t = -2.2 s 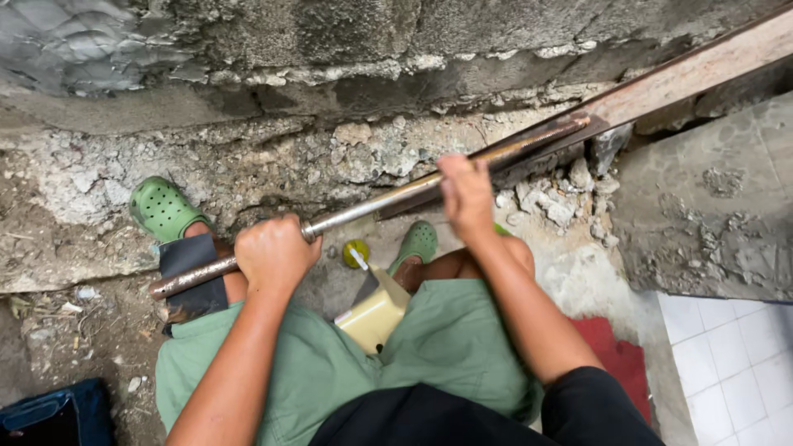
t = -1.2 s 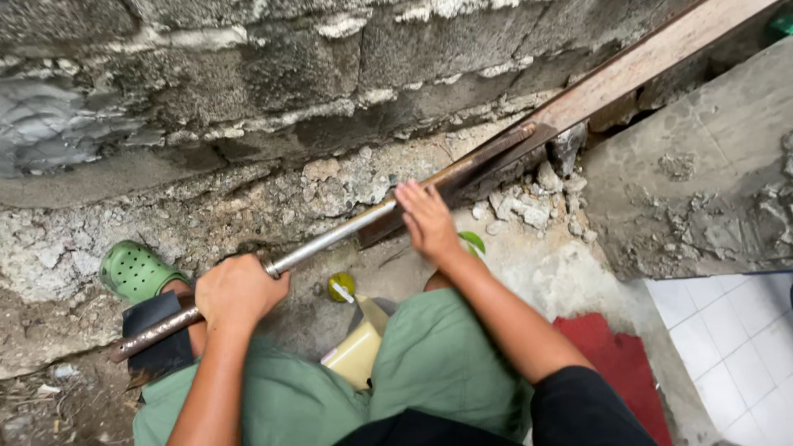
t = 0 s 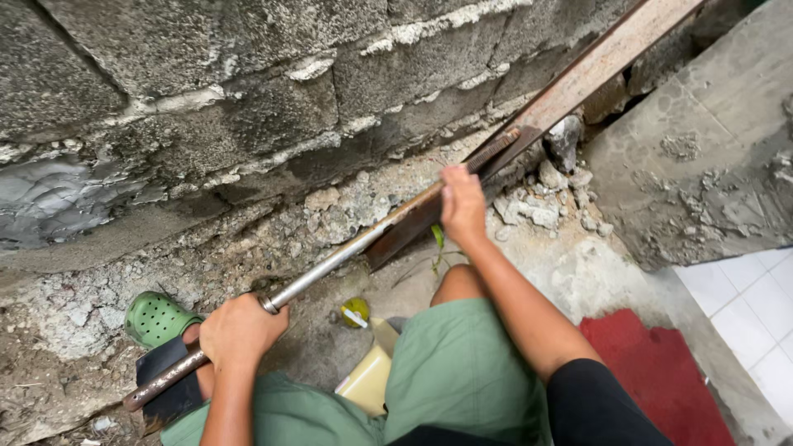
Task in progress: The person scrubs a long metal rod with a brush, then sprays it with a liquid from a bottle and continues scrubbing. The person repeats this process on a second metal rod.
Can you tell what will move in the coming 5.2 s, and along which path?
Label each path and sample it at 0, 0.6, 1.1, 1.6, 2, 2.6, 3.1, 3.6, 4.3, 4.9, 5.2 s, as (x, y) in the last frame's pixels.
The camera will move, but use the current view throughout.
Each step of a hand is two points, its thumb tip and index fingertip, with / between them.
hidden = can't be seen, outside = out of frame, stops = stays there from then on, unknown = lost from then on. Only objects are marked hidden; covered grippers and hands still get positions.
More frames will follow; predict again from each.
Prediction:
long rusty metal rod: (341, 256) (341, 252) (346, 250) (344, 251) (346, 249) (340, 254) (330, 262) stops
right hand: (447, 185)/(443, 168) (424, 201)/(420, 186) (426, 203)/(420, 186) (417, 213)/(410, 196) (451, 179)/(448, 162) (411, 216)/(405, 200) (432, 194)/(427, 186) (460, 176)/(459, 160) (442, 191)/(436, 177) (440, 190)/(435, 175) (411, 220)/(401, 204)

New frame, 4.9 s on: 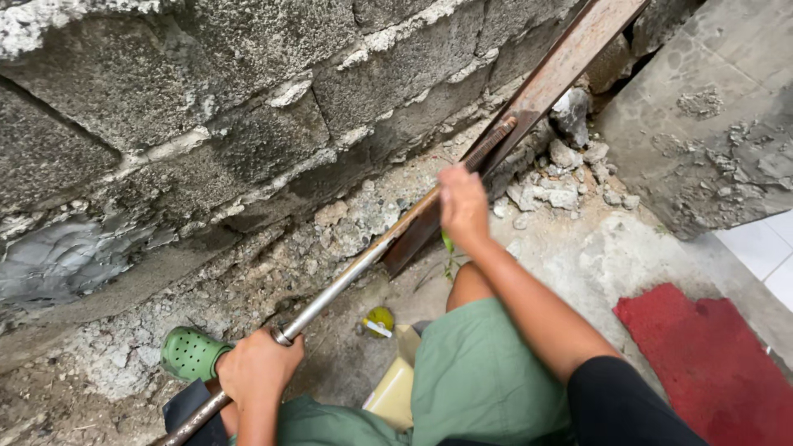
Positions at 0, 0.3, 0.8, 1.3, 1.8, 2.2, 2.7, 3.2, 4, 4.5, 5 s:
right hand: (441, 192)/(434, 178) (415, 228)/(402, 213) (384, 263)/(370, 247) (458, 174)/(453, 159) (457, 174)/(453, 158) (412, 234)/(398, 217) (393, 254)/(379, 238) (391, 248)/(380, 230) (440, 190)/(432, 183) (396, 250)/(385, 236) (380, 263)/(370, 247)

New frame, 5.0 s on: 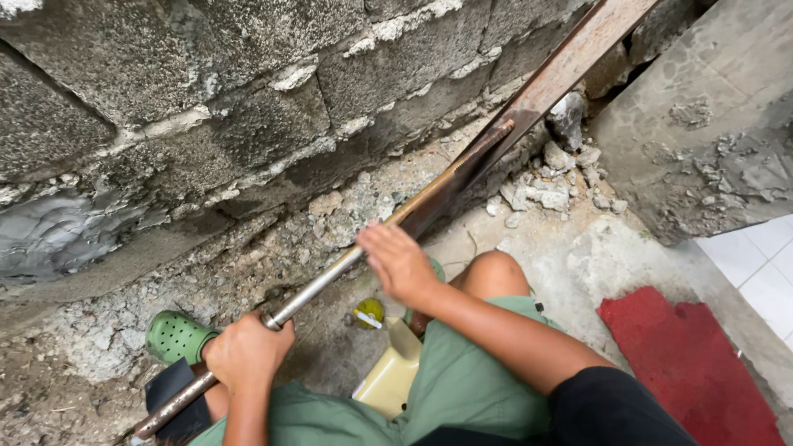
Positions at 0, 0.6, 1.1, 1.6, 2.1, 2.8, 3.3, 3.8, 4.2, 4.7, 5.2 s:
long rusty metal rod: (330, 275) (331, 276) (331, 278) (330, 278) (337, 273) (342, 265) (341, 266) (335, 271) stops
left hand: (285, 319)/(261, 332) (286, 319)/(263, 325) (288, 327)/(264, 327) (288, 322)/(266, 327) (289, 321)/(262, 332) (309, 307)/(272, 325) (282, 297)/(268, 328) (285, 295)/(268, 323) stops
right hand: (377, 254)/(367, 238) (399, 222)/(392, 210) (437, 184)/(434, 179) (449, 177)/(443, 166) (394, 229)/(385, 217) (374, 252)/(362, 238) (359, 257)/(351, 243) (438, 182)/(432, 174) (406, 220)/(394, 212) (358, 270)/(346, 252) (433, 181)/(427, 176)

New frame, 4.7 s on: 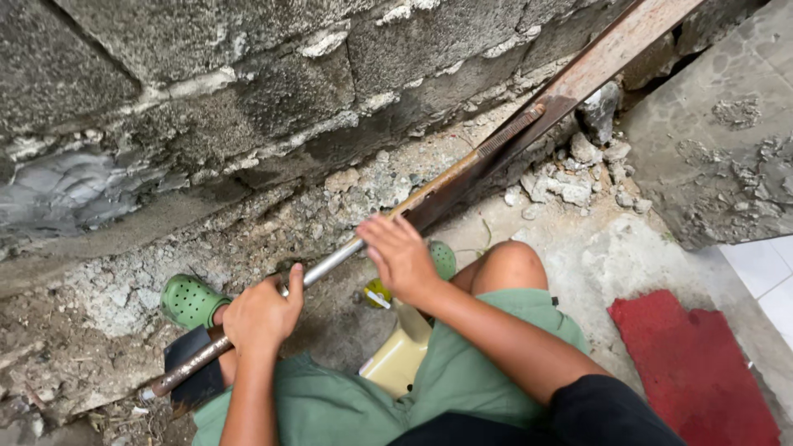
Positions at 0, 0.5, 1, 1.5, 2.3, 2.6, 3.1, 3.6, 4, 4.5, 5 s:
long rusty metal rod: (351, 248) (347, 249) (344, 251) (351, 246) (360, 243) (365, 243) (369, 243) (365, 243) (358, 244) (358, 244) (365, 242)
small piece of sandpaper: hidden hidden hidden hidden (299, 266) (279, 254) (277, 257) (274, 252) (284, 246) stops
yellow spray bottle: (378, 294) (378, 294) (378, 294) (378, 294) (378, 294) (378, 294) (371, 295) (375, 298) (402, 262) (402, 317) (396, 334)
left hand: (299, 268)/(283, 289) (300, 266)/(283, 291) (299, 265)/(281, 290) (296, 265)/(281, 283) (297, 283)/(291, 278) (287, 271)/(276, 278) (281, 274)/(271, 281) (278, 269)/(269, 279) (290, 263)/(280, 270) stops
right hand: (375, 248)/(365, 229) (457, 163)/(452, 156) (479, 149)/(472, 141) (368, 223)/(352, 212) (326, 273)/(322, 259) (382, 265)/(390, 260) (366, 306)/(372, 298) (367, 298)/(363, 286) (405, 279)/(403, 264) (409, 311)/(414, 299) (401, 327)/(399, 298)

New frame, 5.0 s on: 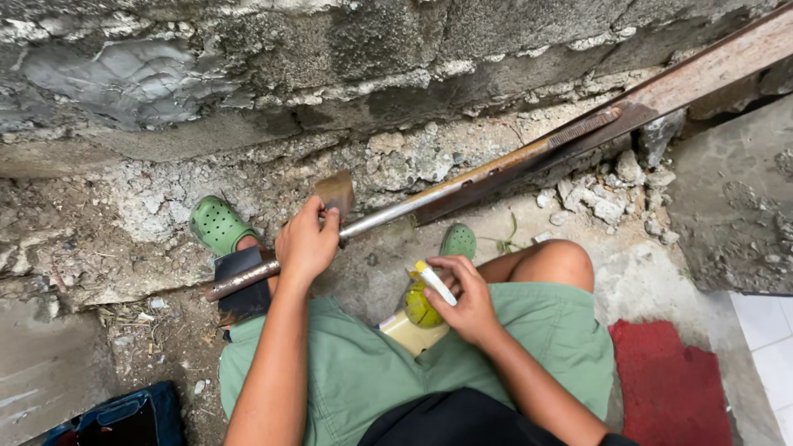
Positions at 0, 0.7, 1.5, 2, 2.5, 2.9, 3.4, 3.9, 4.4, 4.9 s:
yellow spray bottle: (426, 299) (411, 293) (388, 271) (388, 272) (391, 278) (383, 276) (381, 277) (385, 282) (391, 285) (389, 287)
right hand: (432, 293)/(435, 265) (393, 269)/(388, 255) (366, 241)/(391, 182) (366, 234)/(392, 175) (366, 236)/(392, 179) (358, 238)/(385, 177) (354, 235)/(380, 174) (358, 237)/(379, 180) stops

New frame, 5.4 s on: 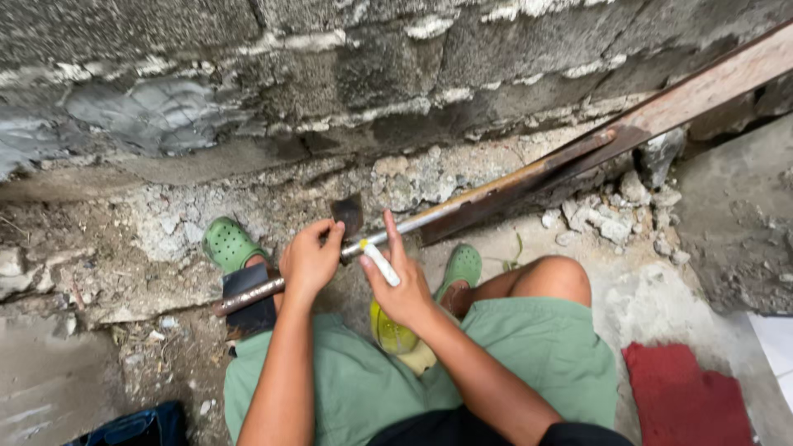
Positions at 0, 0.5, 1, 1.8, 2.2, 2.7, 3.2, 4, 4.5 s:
yellow spray bottle: (390, 305) (389, 300) (386, 298) (389, 296) (388, 298) (385, 294) (399, 276) (434, 282) (429, 299)
right hand: (366, 261)/(395, 210) (371, 257)/(402, 209) (370, 256)/(407, 208) (370, 253)/(403, 205) (373, 252)/(401, 205) (376, 243)/(404, 199) (396, 237)/(431, 198) (429, 241)/(474, 208) (425, 247)/(457, 206)

